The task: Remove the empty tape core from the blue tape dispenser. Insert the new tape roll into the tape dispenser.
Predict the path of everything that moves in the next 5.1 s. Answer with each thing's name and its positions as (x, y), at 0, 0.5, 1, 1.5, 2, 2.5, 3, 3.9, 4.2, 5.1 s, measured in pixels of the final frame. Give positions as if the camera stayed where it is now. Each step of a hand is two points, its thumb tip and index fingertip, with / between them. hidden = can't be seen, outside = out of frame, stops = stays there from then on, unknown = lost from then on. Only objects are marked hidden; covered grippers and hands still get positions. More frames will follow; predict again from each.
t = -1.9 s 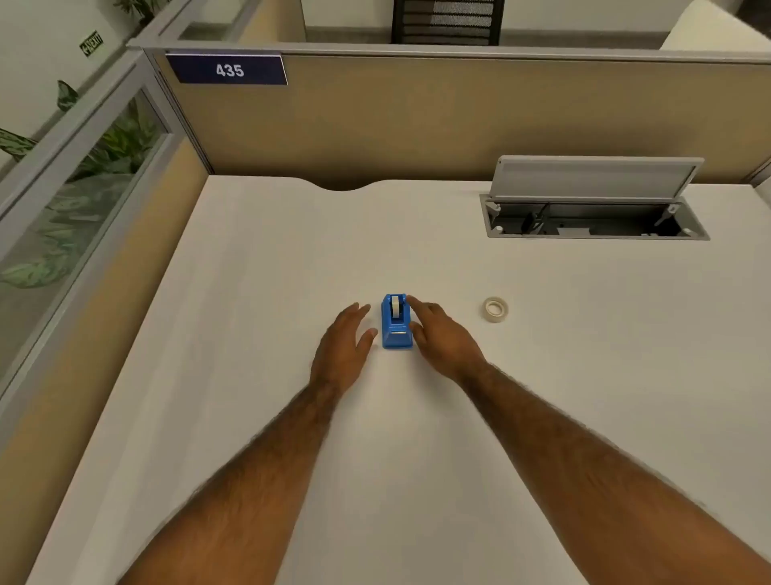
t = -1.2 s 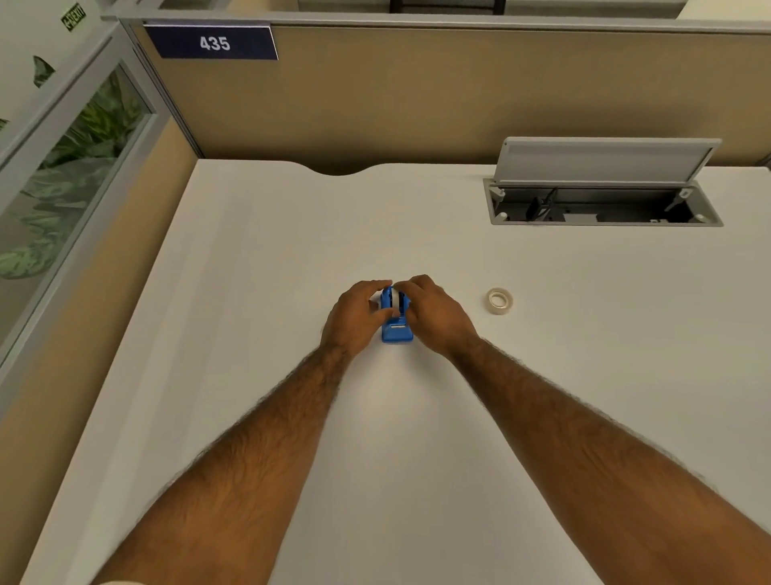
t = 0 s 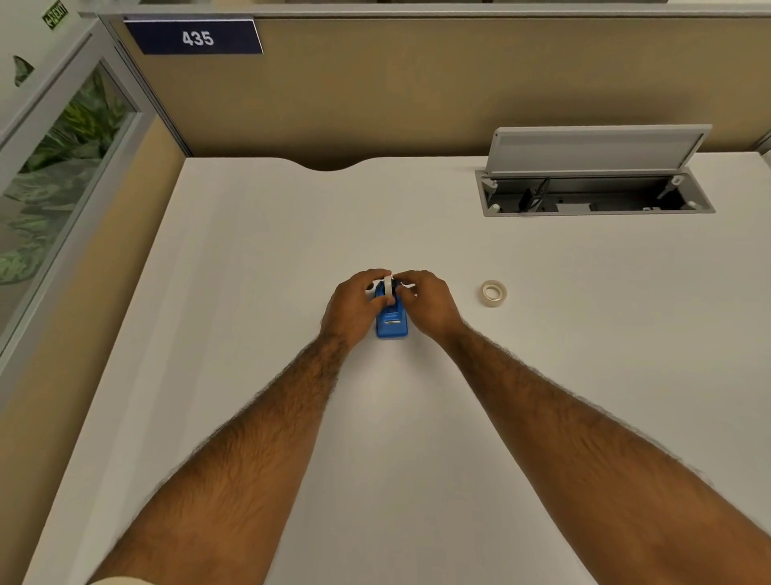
empty white tape core: (389, 287) (390, 273) (392, 269) (371, 244) (394, 243) stops
roll of clear tape: (492, 292) (492, 292) (492, 292) (492, 292) (492, 292) (492, 292) (492, 292) (469, 291) (437, 275) (395, 254)
small black tape spindle: hidden (386, 274) (396, 269) (407, 263) (418, 271) (407, 269) (384, 276) (381, 268) (381, 266) (381, 256)
left hand: (390, 298)/(386, 274) (389, 285)/(389, 259) (396, 281)/(392, 258) (382, 253)/(371, 232) (396, 254)/(392, 233) (379, 236)/(380, 236) (387, 261)/(386, 274) (377, 270)/(376, 266) (377, 268)/(376, 263) (376, 260)/(377, 252)
right hand: (402, 284)/(397, 278) (398, 274)/(396, 273) (398, 274)/(398, 272) (411, 261)/(412, 261) (424, 272)/(421, 271) (412, 271)/(413, 267) (392, 277)/(388, 269) (472, 297)/(479, 290) (426, 282)/(439, 272) (390, 262)/(392, 251)

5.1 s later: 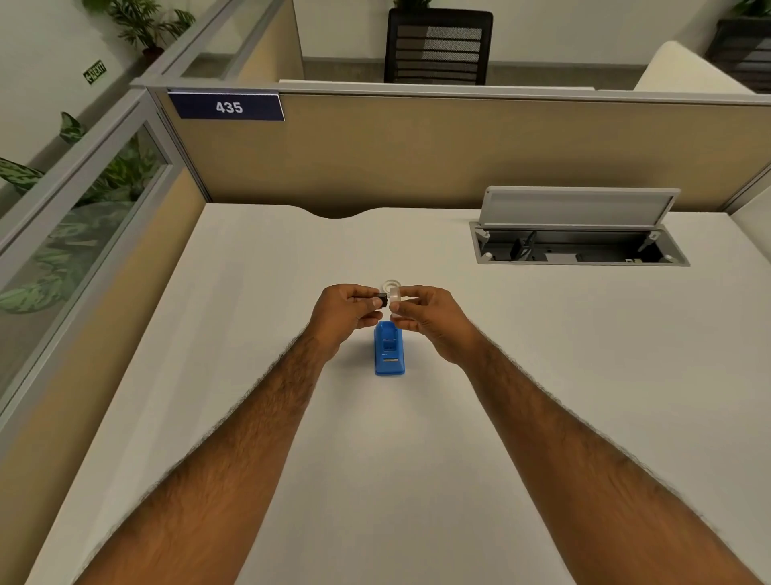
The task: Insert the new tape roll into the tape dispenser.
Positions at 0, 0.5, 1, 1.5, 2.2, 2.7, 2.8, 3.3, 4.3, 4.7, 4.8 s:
roll of clear tape: (394, 297) (392, 297) (389, 302) (391, 311) (391, 312) (388, 320) (389, 322) (390, 328) stops
left hand: (377, 302)/(378, 294) (382, 300)/(382, 294) (385, 306)/(385, 297) (389, 312)/(387, 305) (385, 312)/(385, 307) (381, 318)/(381, 317) (376, 320)/(379, 318) (367, 329)/(371, 321) (386, 342)/(384, 316) (392, 350)/(385, 320) (391, 346)/(385, 321)
right hand: (390, 304)/(391, 294) (389, 301)/(388, 291) (385, 307)/(384, 297) (386, 312)/(385, 304) (389, 324)/(389, 297) (390, 335)/(384, 312) (391, 336)/(385, 315) (391, 340)/(387, 315) (396, 341)/(393, 312) (394, 330)/(394, 325) (393, 323)/(394, 324)

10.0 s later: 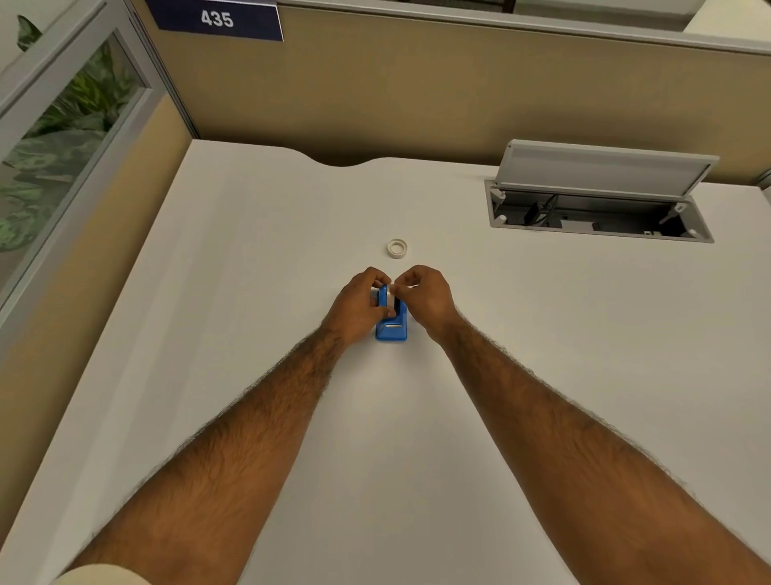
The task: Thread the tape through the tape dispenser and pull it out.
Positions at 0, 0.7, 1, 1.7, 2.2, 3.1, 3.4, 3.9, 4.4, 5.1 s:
right hand: (394, 287)/(398, 287) (396, 286)/(405, 291) (396, 305)/(403, 301) (393, 292)/(404, 296) (395, 284)/(407, 293) (395, 283)/(410, 291) (395, 289)/(404, 295) (399, 284)/(406, 288) (397, 305)/(404, 298) (395, 291)/(406, 296)

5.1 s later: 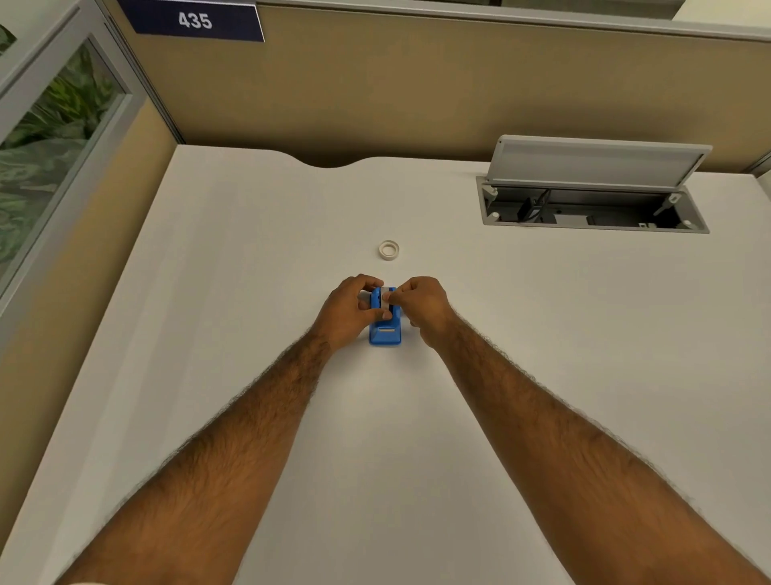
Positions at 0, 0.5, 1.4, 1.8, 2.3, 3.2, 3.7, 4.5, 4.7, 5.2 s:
right hand: (387, 295)/(398, 299) (390, 286)/(396, 291) (394, 291)/(390, 291) (394, 288)/(393, 293) (398, 298)/(391, 289) (396, 290)/(391, 293) (388, 300)/(393, 297) (392, 300)/(391, 290) (393, 300)/(390, 298) (411, 305)/(402, 308)

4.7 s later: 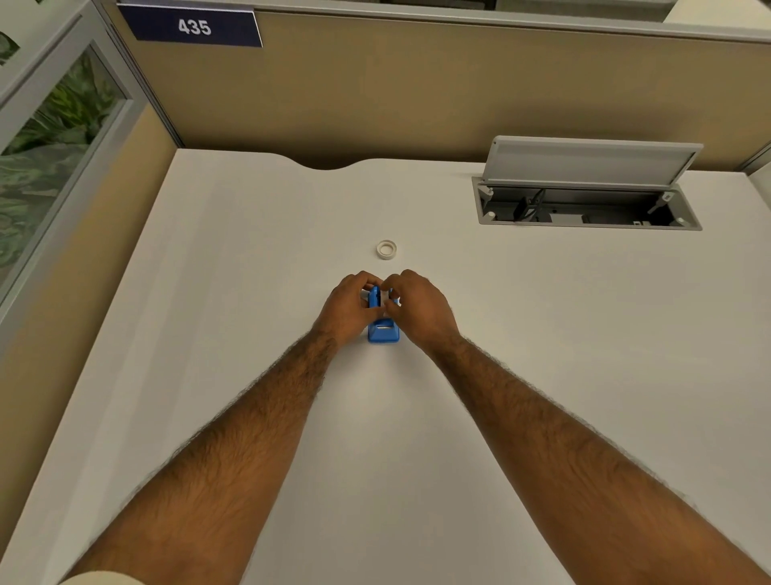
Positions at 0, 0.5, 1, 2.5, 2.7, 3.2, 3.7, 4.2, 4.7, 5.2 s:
left hand: (391, 311)/(380, 290) (389, 315)/(379, 289) (385, 310)/(381, 290) (382, 332)/(372, 281) (373, 314)/(380, 280) (377, 294)/(387, 278) (378, 295)/(387, 276) (376, 295)/(386, 281) (383, 300)/(386, 284) (379, 334)/(382, 276)
right hand: (390, 297)/(388, 295) (409, 302)/(399, 305) (379, 293)/(377, 302) (388, 316)/(382, 320) (388, 313)/(383, 316) (387, 307)/(381, 312) (387, 306)/(384, 310) (384, 310)/(385, 312) (387, 316)/(385, 319) (385, 325)/(384, 323)

